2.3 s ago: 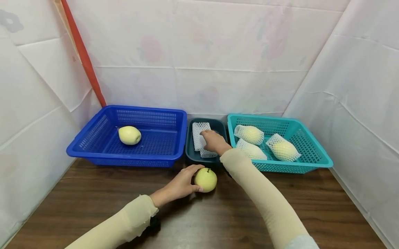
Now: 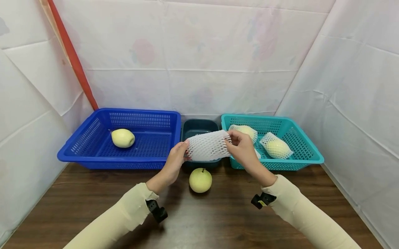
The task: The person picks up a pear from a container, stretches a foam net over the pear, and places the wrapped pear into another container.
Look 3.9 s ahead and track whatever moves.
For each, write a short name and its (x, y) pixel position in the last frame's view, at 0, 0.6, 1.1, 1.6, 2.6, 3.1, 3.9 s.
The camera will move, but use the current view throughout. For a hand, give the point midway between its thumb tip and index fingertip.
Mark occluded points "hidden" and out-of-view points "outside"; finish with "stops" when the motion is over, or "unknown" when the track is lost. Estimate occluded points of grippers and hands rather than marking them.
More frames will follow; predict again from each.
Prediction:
white foam net sleeve: (208, 146) (204, 150) (197, 158) (202, 155) (201, 177) (201, 179) (200, 182)
left hand: (185, 143) (186, 140) (192, 147) (189, 148) (185, 168) (186, 173) (185, 173)
right hand: (217, 139) (216, 134) (200, 148) (204, 150) (204, 170) (204, 173) (204, 175)

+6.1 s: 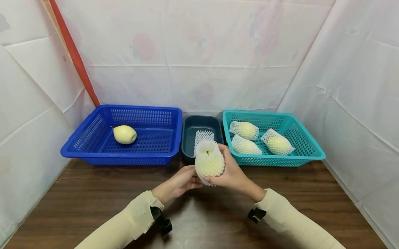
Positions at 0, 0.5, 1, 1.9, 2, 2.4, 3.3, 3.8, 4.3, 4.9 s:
yellow pear: (210, 163) (245, 131) (268, 124) (265, 141) (265, 142) (268, 145) (271, 147) stops
white foam net sleeve: (209, 163) (244, 129) (266, 123) (263, 140) (263, 140) (267, 142) (270, 145) stops
left hand: (198, 171) (182, 156) (165, 149) (161, 154) (161, 155) (161, 155) (161, 155) (160, 155) (143, 128) (113, 111)
right hand: (204, 161) (239, 132) (262, 125) (261, 142) (260, 142) (260, 137) (227, 151) (229, 158) stops

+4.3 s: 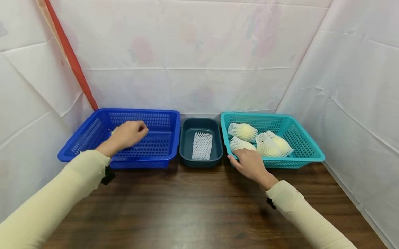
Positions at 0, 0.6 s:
left hand: (141, 131) (111, 114)

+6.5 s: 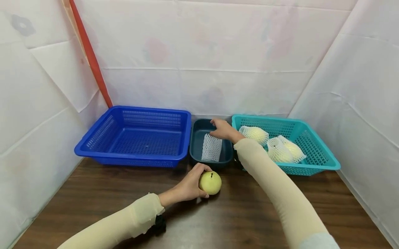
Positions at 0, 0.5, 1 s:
right hand: (204, 128) (208, 135) (205, 138)

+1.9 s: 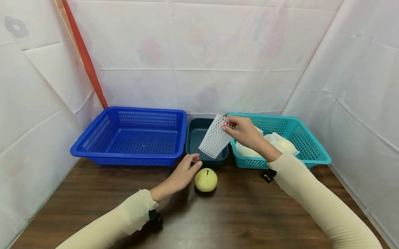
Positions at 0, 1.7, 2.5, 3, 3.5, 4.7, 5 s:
yellow pear: (206, 180) (206, 180) (206, 180) (206, 180) (206, 179) (205, 172) (206, 169)
white foam net sleeve: (216, 137) (197, 155) (206, 169) (207, 176) (207, 178) (205, 170) (205, 167)
left hand: (196, 160) (200, 151) (193, 161) (194, 168) (193, 169) (196, 162) (198, 161)
right hand: (216, 128) (209, 151) (210, 161) (211, 168) (209, 173) (209, 163) (211, 161)

